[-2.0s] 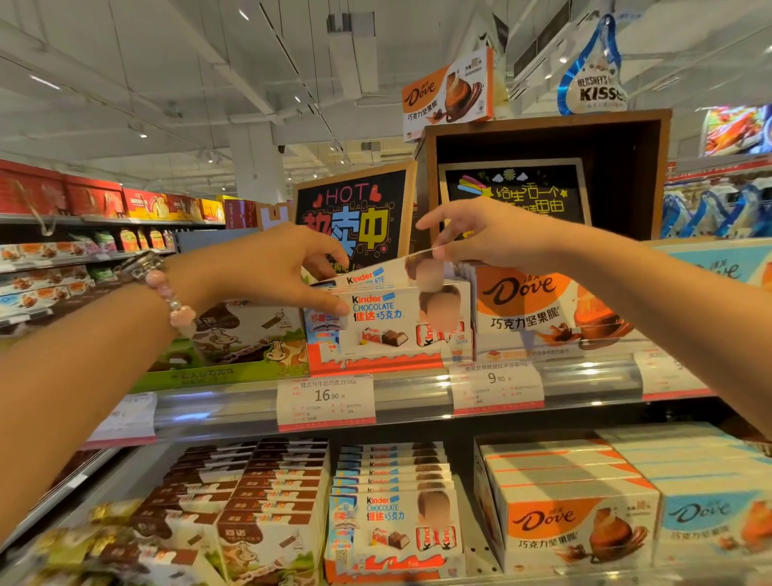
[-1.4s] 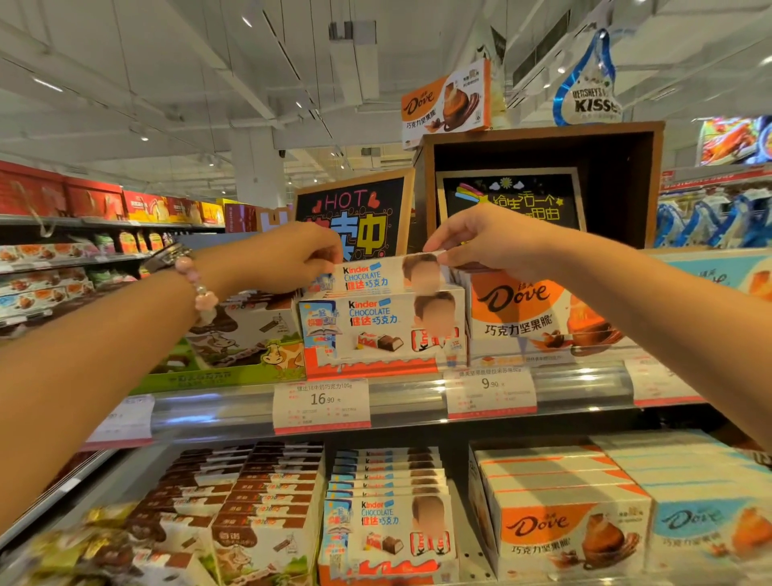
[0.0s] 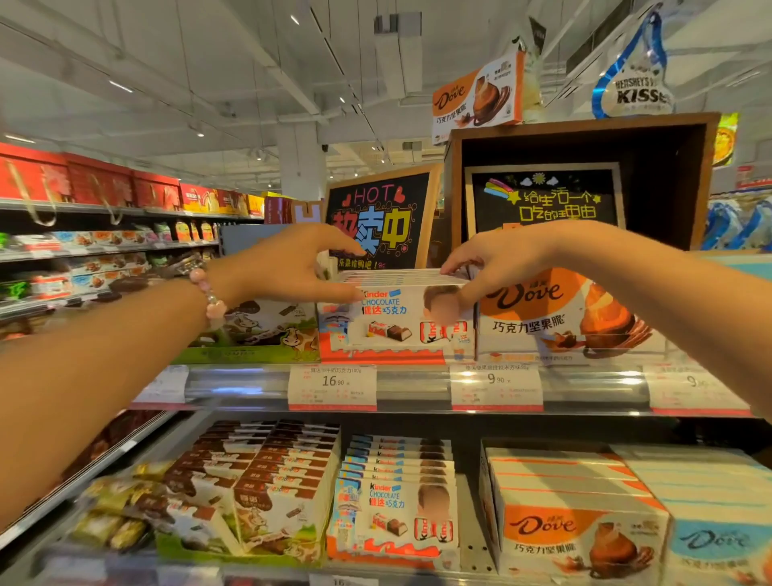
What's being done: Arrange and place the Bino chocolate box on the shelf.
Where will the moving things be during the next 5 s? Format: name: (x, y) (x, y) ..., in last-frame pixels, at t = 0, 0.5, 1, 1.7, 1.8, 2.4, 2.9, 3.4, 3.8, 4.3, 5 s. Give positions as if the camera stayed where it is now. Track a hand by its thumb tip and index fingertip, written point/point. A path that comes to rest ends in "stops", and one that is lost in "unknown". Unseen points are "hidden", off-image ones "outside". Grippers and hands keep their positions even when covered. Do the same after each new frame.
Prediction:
Bainuo chocolate box with cow picture: (268, 329) (268, 329) (281, 304) (279, 309) (277, 309) (277, 307) (268, 309) stops
left hand: (364, 292)/(370, 250) (238, 332)/(243, 273) (250, 307)/(265, 259) (238, 305)/(268, 242) (240, 303)/(273, 267) (221, 305)/(252, 275) (174, 302)/(199, 276) (179, 303)/(197, 277) (177, 299)/(151, 255) (210, 553)/(238, 453) (200, 521)/(245, 485)
right hand: (438, 307)/(436, 289) (292, 296)/(274, 240) (284, 276)/(292, 265) (291, 251)/(289, 262) (283, 254)/(293, 276) (288, 302)/(305, 276) (284, 301)/(324, 263) (274, 300)/(315, 285) (257, 294)/(263, 247) (259, 519)/(270, 448) (272, 523)/(294, 432)

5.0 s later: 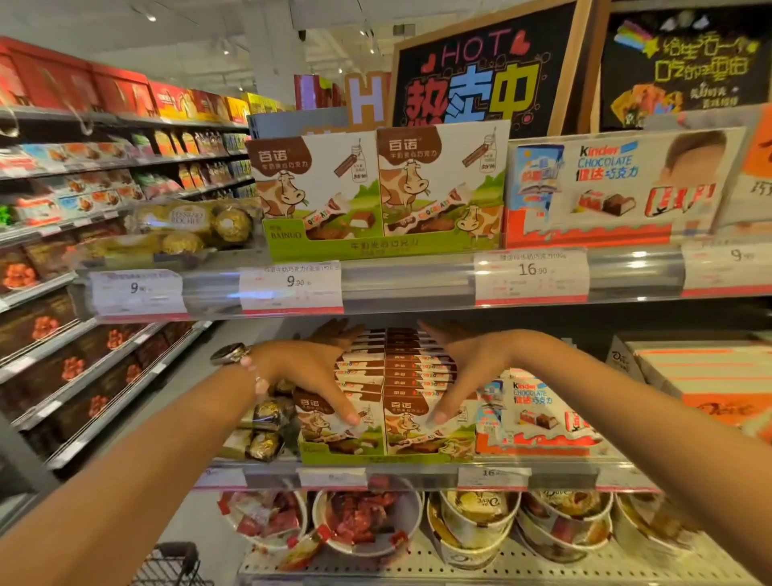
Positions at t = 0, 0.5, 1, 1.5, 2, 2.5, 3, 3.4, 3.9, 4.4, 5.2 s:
left hand: (353, 427)/(383, 391) (367, 416)/(373, 374) (373, 416)/(372, 344) (362, 416)/(341, 365) (338, 380)/(333, 358) (374, 375)/(333, 335) (407, 386)/(374, 337) (408, 380)/(375, 346) (518, 402)/(508, 377) (513, 410)/(509, 382) (529, 425)/(522, 379)
right hand: (437, 425)/(411, 338) (435, 407)/(412, 327) (412, 414)/(405, 326) (427, 415)/(454, 350) (451, 375)/(464, 344) (444, 379)/(461, 349) (443, 374)/(461, 345) (439, 374)/(453, 347) (546, 398)/(532, 330) (568, 414)/(535, 332) (585, 424)/(541, 363)

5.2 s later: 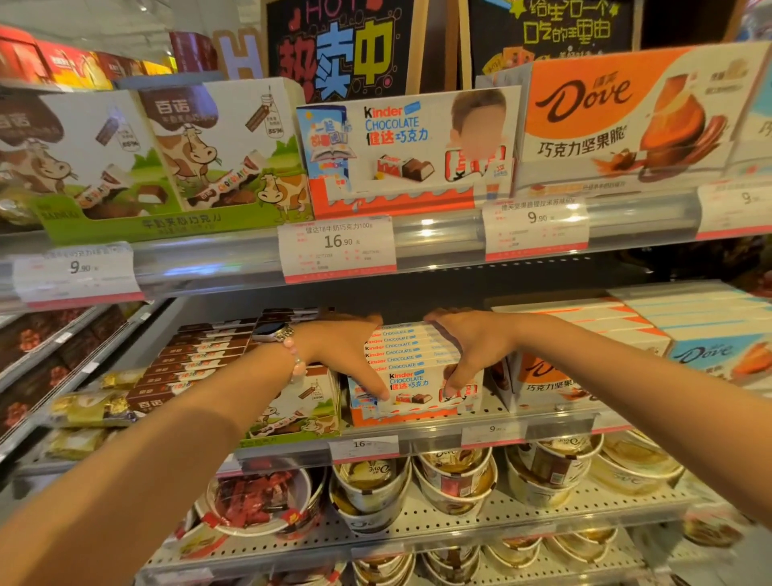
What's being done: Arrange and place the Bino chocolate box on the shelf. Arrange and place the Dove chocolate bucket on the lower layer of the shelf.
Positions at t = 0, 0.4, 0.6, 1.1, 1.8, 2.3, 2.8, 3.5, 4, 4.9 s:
dark brown and red wafer tub: (253, 499) (253, 499) (253, 499) (253, 499) (253, 499) (261, 491) (262, 486) (271, 484) stops
left hand: (389, 396)/(392, 351) (380, 393)/(387, 349) (381, 394)/(388, 349) (334, 395)/(329, 357) (153, 555)/(136, 555) (143, 520)/(137, 513) (125, 494)/(122, 487) (169, 543)/(126, 482) (186, 526)/(137, 477) (180, 517)/(139, 476)
right hand: (445, 390)/(415, 334) (442, 392)/(415, 334) (442, 392)/(415, 331) (397, 387)/(388, 327) (287, 530)/(302, 492) (277, 490)/(294, 474) (287, 451)/(286, 458) (262, 522)/(295, 456) (253, 523)/(303, 459) (244, 508)/(307, 453)

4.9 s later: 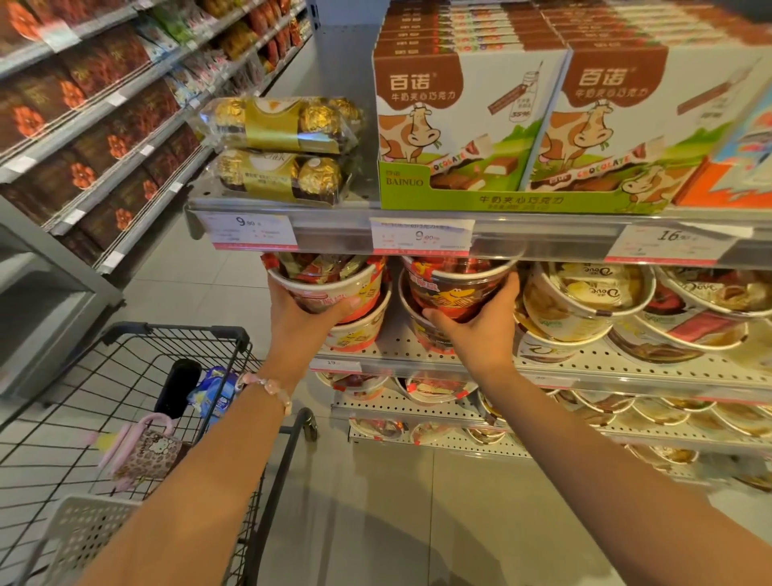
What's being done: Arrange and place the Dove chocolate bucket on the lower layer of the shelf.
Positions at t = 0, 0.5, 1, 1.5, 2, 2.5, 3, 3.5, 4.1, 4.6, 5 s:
white and red wafer tub: (328, 284) (326, 284) (324, 283) (320, 284) (315, 284) (288, 294) stops
dark brown and red wafer tub: (456, 284) (454, 282) (453, 284) (452, 285) (450, 285) (441, 289) stops
cream and gold Dove chocolate tub: (587, 296) (587, 296) (587, 296) (587, 296) (587, 296) (587, 296) (589, 293) (569, 300) (570, 295) (564, 293) (564, 292)
white and pink Dove chocolate tub: (714, 294) (714, 294) (714, 294) (714, 294) (714, 294) (714, 294) (702, 298) (687, 306) (712, 304) (701, 297) (707, 298)
left hand: (360, 302)/(297, 256) (353, 305)/(299, 260) (350, 306)/(299, 260) (345, 308)/(299, 260) (337, 312)/(301, 266) (479, 358)/(466, 344) (601, 298)/(531, 285) (539, 294)/(531, 284) (623, 319)/(513, 284) (596, 320)/(521, 282) (592, 320)/(520, 275)
right hand: (424, 308)/(495, 262) (428, 325)/(478, 268) (438, 328)/(477, 268) (431, 303)/(485, 254) (424, 313)/(488, 263) (626, 331)/(642, 296) (743, 281)/(769, 276) (767, 279)/(746, 270) (689, 330)/(763, 283) (692, 325)/(748, 284) (722, 335)/(752, 274)

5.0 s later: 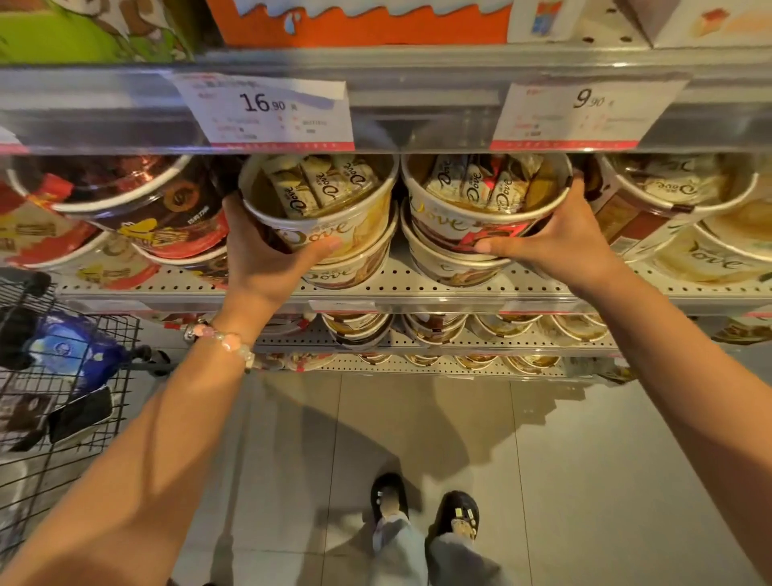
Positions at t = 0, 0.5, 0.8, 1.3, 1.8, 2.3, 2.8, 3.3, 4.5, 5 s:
white and brown Dove chocolate tub: (669, 199) (669, 199) (669, 199) (669, 199) (669, 199) (669, 199) (669, 199) (669, 199) (651, 197) (641, 199)
cream and yellow Dove chocolate tub: (745, 217) (745, 217) (745, 217) (745, 217) (745, 217) (745, 217) (745, 217) (745, 217) (734, 198) (749, 201)
white Dove chocolate tub: (341, 263) (341, 263) (340, 262) (339, 266) (368, 250) stops
left hand: (337, 235)/(263, 184) (328, 263)/(297, 260) (324, 256)/(297, 250) (301, 250)/(303, 232) (359, 260)/(268, 232) (378, 233)/(282, 201) (376, 237)/(279, 200) (488, 275)/(416, 251) (683, 230)/(580, 164) (666, 244)/(568, 190)
right hand: (478, 245)/(536, 169) (515, 265)/(544, 242) (514, 247)/(521, 233) (532, 246)/(507, 239) (506, 260)/(572, 221) (442, 247)/(542, 187) (447, 251)/(535, 183) (578, 278)/(623, 240) (761, 235)/outside (771, 239)/outside

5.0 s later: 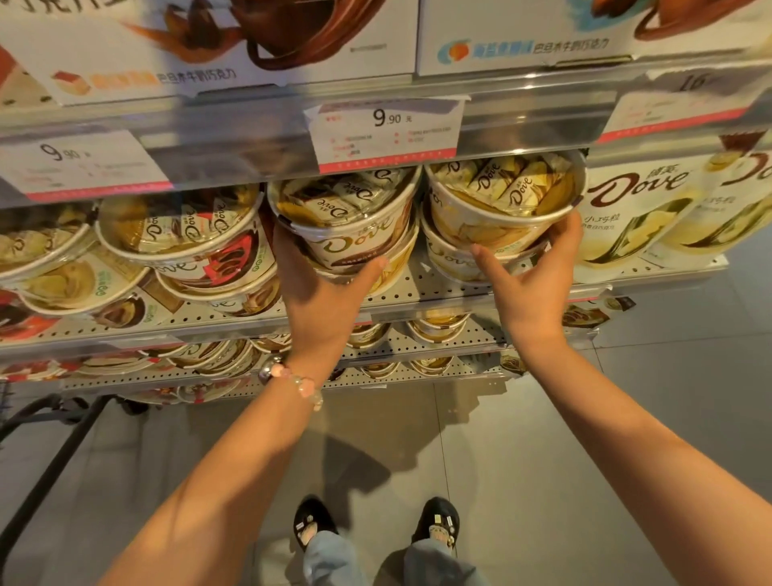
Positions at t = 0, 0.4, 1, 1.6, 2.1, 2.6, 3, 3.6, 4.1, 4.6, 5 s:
cream and yellow Dove chocolate tub: (504, 201) (504, 199) (506, 200) (508, 200) (520, 201) (521, 204) (517, 201) (511, 199) (508, 198) (501, 204) (501, 204)
white and gold Dove chocolate tub: (384, 268) (384, 268) (384, 268) (368, 267) (366, 280) (395, 280) stops
cream Dove chocolate tub: (464, 260) (464, 260) (464, 260) (481, 259) (487, 270) (464, 268) stops
left hand: (379, 255)/(282, 213) (398, 222)/(287, 219) (372, 255)/(287, 239) (345, 264)/(301, 253) (323, 272)/(305, 265) (353, 273)/(288, 252) (410, 248)/(290, 216) (398, 253)/(273, 223) (396, 253)/(279, 219) (521, 282)/(463, 250) (649, 264)/(539, 236)
right hand: (474, 240)/(557, 203) (444, 223)/(557, 204) (485, 248)/(559, 213) (535, 250)/(548, 227) (553, 249)/(547, 232) (515, 253)/(598, 210) (450, 234)/(584, 203) (453, 232)/(563, 188) (452, 235)/(563, 186) (630, 249)/(648, 212) (731, 223)/outside

